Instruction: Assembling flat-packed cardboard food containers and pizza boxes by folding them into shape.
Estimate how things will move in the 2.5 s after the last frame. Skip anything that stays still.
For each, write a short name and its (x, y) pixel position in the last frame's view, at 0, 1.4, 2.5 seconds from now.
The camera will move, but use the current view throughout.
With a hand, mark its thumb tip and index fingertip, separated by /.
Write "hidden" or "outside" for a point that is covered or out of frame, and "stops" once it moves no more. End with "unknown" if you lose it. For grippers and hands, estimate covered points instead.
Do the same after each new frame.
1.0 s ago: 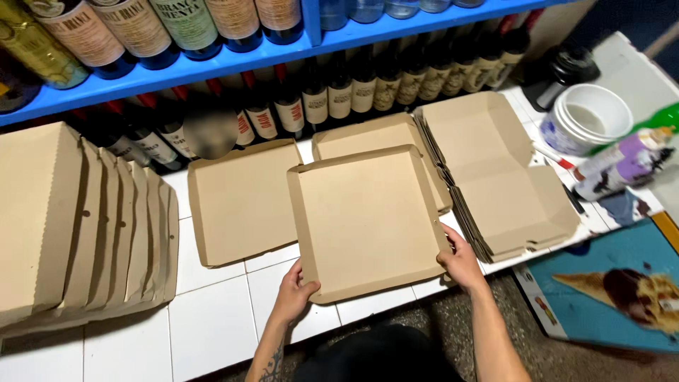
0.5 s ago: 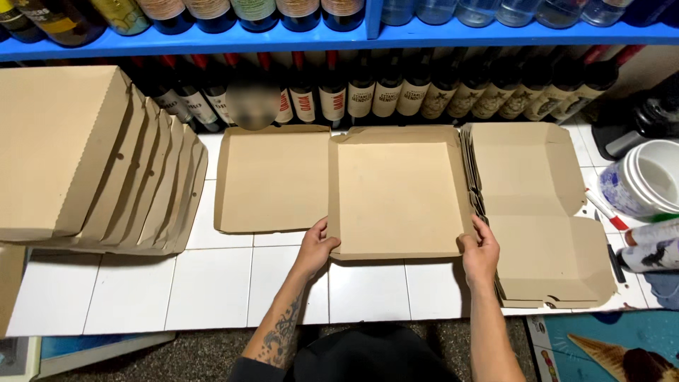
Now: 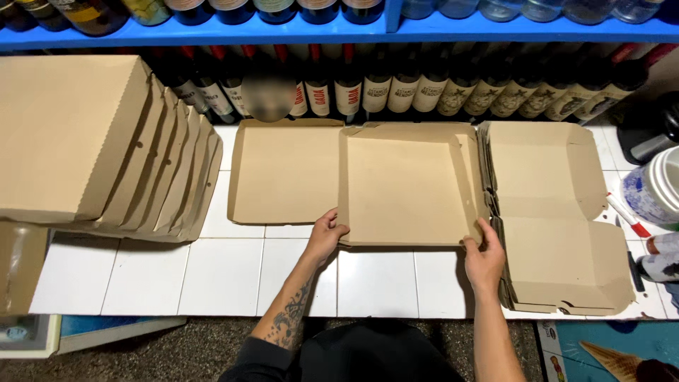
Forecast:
shallow cardboard pizza box tray: (289, 172) (269, 214) (297, 242)
left hand: (349, 227)/(348, 206) (249, 277)/(256, 274) (232, 298)/(239, 284)
right hand: (466, 239)/(480, 219) (325, 278)/(321, 262) (299, 307)/(301, 304)

